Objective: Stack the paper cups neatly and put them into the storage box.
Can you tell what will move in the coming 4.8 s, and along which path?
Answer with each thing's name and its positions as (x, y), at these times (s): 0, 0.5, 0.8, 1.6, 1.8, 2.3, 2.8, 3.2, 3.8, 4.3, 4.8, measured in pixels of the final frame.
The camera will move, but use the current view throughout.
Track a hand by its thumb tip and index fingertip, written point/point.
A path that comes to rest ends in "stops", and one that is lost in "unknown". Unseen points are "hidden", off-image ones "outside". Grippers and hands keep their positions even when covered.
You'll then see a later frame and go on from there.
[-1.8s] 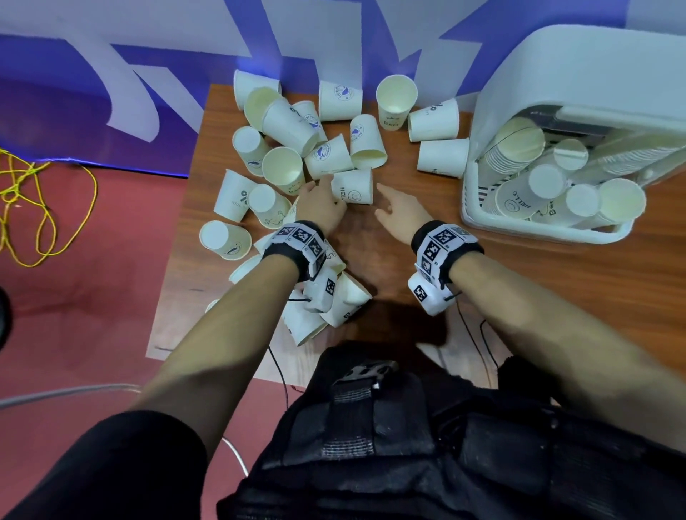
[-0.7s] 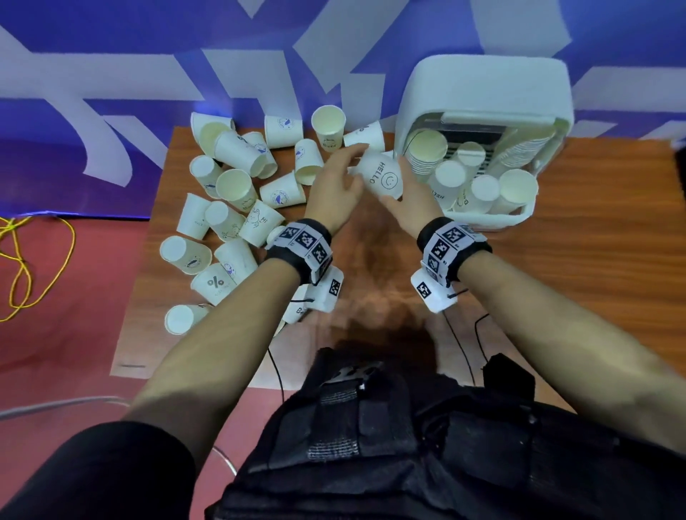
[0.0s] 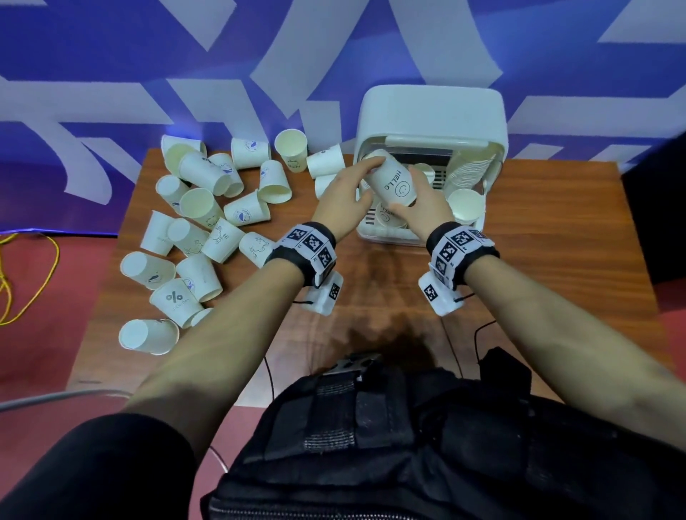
white paper cup with HELLO smiley: (391, 179) (393, 184) (394, 193) stops
white paper cup with cartoon animal: (257, 249) (257, 249) (257, 249) (257, 249) (257, 249) (257, 249) (287, 241) (292, 247) (298, 238) (334, 219) (378, 226)
left hand: (365, 193)/(380, 161) (375, 189)/(388, 159) (378, 199)/(391, 172) (372, 225)/(390, 189) (376, 227)/(390, 190) (309, 238)/(309, 214) (270, 243)/(258, 221) (269, 240)/(253, 221) (274, 234)/(259, 218) (312, 221)/(307, 212) (371, 217)/(361, 207)
right hand: (390, 204)/(405, 172) (396, 201)/(413, 159) (407, 201)/(403, 171) (411, 209)/(404, 183) (410, 204)/(402, 183) (355, 221)/(349, 203) (307, 233)/(302, 216) (286, 237)/(291, 218) (303, 234)/(300, 220) (348, 236)/(355, 201) (406, 242)/(409, 214)

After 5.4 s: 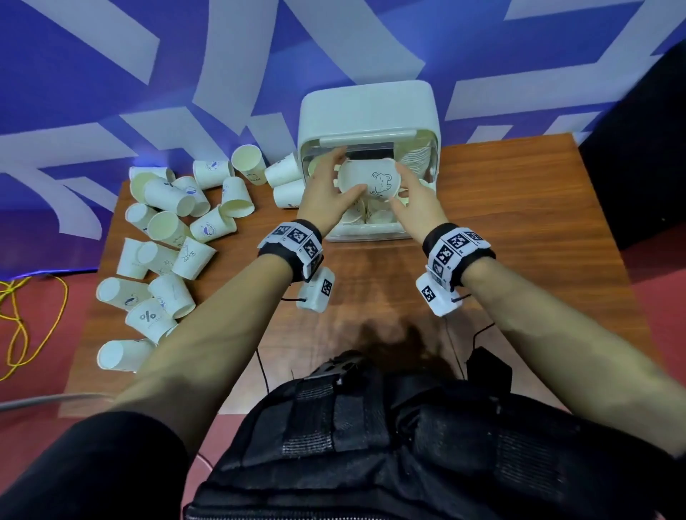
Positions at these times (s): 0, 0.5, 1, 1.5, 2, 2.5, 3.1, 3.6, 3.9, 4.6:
white paper cup with Bear print: (223, 308) (223, 308) (223, 308) (223, 308) (223, 308) (223, 308) (221, 314) (219, 318) (225, 309) (253, 245)
left hand: (365, 186)/(345, 154) (363, 184)/(359, 157) (364, 180)/(362, 158) (356, 190)/(358, 162) (355, 196)/(361, 183) (333, 199)/(338, 186) (220, 296)/(213, 278) (210, 330)/(197, 316) (212, 318)/(202, 303) (239, 252)/(228, 232)
right hand: (392, 197)/(394, 163) (395, 188)/(389, 159) (386, 193)/(383, 160) (392, 190)/(379, 152) (392, 196)/(378, 171) (373, 197)/(367, 171) (260, 288)/(250, 270) (234, 314)/(228, 296) (239, 308)/(232, 294) (275, 237)/(266, 219)

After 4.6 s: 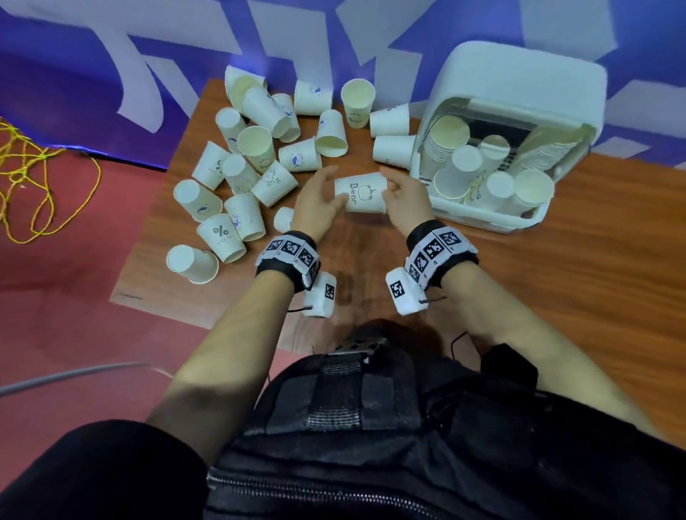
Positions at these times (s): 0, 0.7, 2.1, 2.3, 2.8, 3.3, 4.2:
white paper cup with Bear print: (362, 193) (472, 170) (497, 186) (502, 185) (496, 192) stops
white paper cup with percent sign: (284, 220) (284, 220) (284, 220) (284, 220) (284, 220) (284, 220) (319, 196)
left hand: (347, 196)/(339, 171) (472, 164)/(457, 137) (500, 188)/(513, 154) (498, 190)/(509, 167) (485, 198)/(489, 194) (462, 203)/(481, 190) (308, 202)/(311, 180)
right hand: (389, 192)/(383, 170) (502, 189)/(505, 158) (514, 205)/(513, 183) (524, 204)/(526, 172) (515, 213)/(508, 188) (517, 208)/(512, 190) (362, 195)/(355, 179)

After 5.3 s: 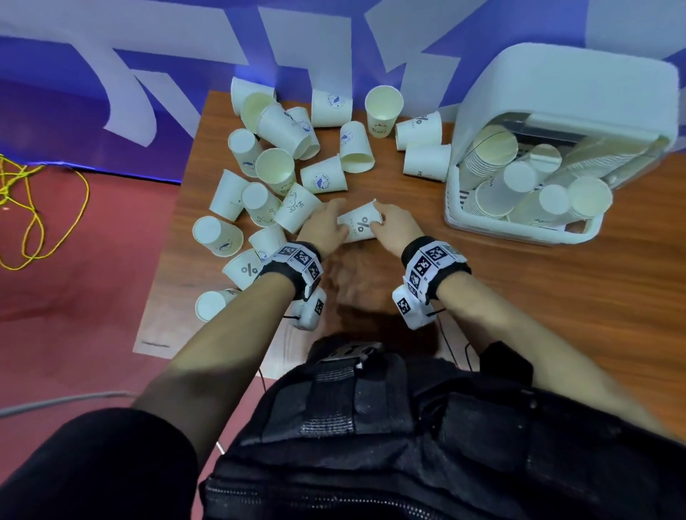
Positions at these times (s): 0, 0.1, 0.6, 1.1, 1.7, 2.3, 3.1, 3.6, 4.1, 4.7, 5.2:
white paper cup with percent sign: (361, 222) (369, 218) (428, 209) (504, 184) (527, 160) (523, 156) (511, 151) (505, 146) (495, 144) (501, 144) (501, 144)
left hand: (343, 226)/(341, 200) (353, 225)/(351, 197) (413, 228)/(420, 199) (490, 206)/(489, 173) (503, 172)/(511, 148) (524, 169)/(504, 136) (504, 158)/(492, 146) (470, 193)/(487, 159) (464, 195)/(476, 151) (461, 192)/(466, 155) (430, 192)/(426, 158)
right hand: (375, 221)/(379, 199) (385, 220)/(386, 196) (457, 216)/(453, 184) (537, 204)/(524, 194) (535, 198)/(519, 192) (528, 190)/(510, 178) (520, 175)/(501, 174) (515, 173)/(497, 159) (504, 179)/(493, 152) (508, 185)/(490, 161) (492, 199)/(472, 171)

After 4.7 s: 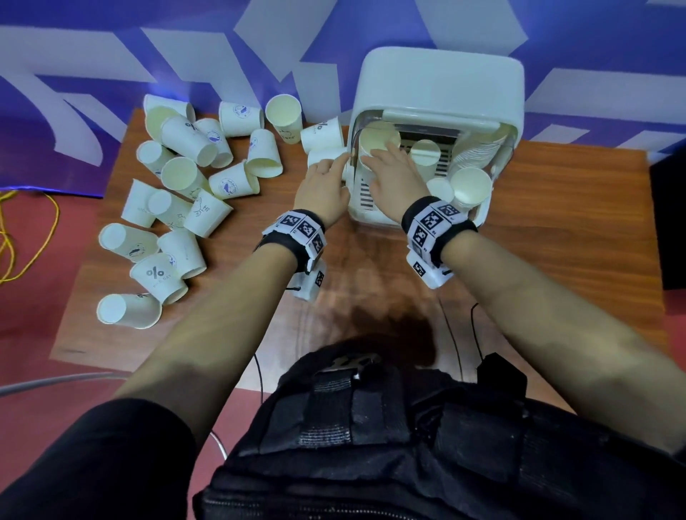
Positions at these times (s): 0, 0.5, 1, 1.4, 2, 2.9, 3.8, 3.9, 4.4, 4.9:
white paper cup with percent sign: (159, 278) (159, 278) (159, 278) (159, 278) (159, 278) (141, 276) (249, 213) (279, 208) (367, 172) (380, 143)
left hand: (340, 187)/(343, 152) (286, 186)/(283, 154) (208, 229)/(200, 196) (119, 263)/(111, 236) (119, 300)/(115, 286) (129, 271)/(133, 275) (227, 207)/(233, 213) (256, 201)/(264, 201) (349, 173)/(352, 167) (364, 172)/(370, 175)
right hand: (376, 177)/(361, 156) (333, 188)/(318, 163) (250, 229)/(234, 207) (178, 240)/(167, 224) (154, 274)/(147, 260) (152, 291)/(145, 266) (244, 241)/(259, 200) (270, 237)/(284, 195) (365, 199)/(381, 147) (400, 172)/(389, 160)

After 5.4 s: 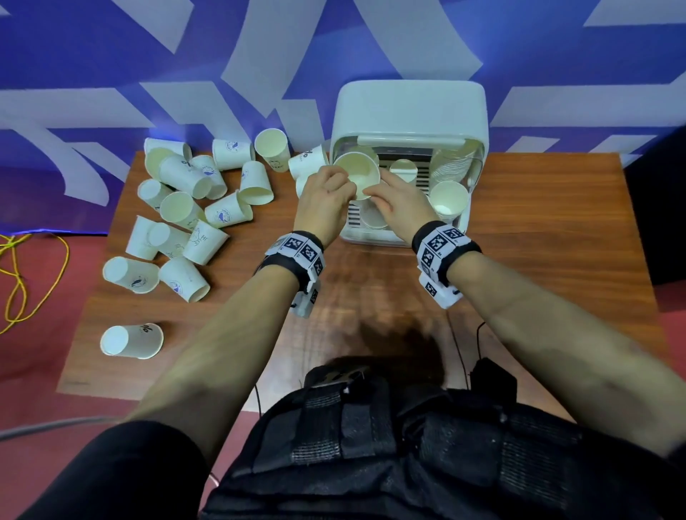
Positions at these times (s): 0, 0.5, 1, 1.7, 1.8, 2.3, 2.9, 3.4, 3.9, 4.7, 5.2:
left hand: (343, 200)/(348, 201) (343, 204)/(355, 200) (338, 196)/(347, 194) (355, 193)/(353, 195) (353, 196)/(351, 199) (342, 204)/(353, 190) (343, 191)/(345, 187) (355, 180)/(354, 181) (334, 191)/(342, 185) (333, 191)/(347, 181) (256, 246)/(271, 236)
right hand: (375, 197)/(367, 195) (379, 197)/(371, 198) (376, 192)/(370, 191) (368, 190)/(365, 179) (365, 193)/(363, 183) (364, 200)/(357, 179) (369, 207)/(376, 173) (371, 208)/(378, 175) (378, 210)/(380, 175) (386, 215)/(380, 180) (319, 250)/(311, 222)

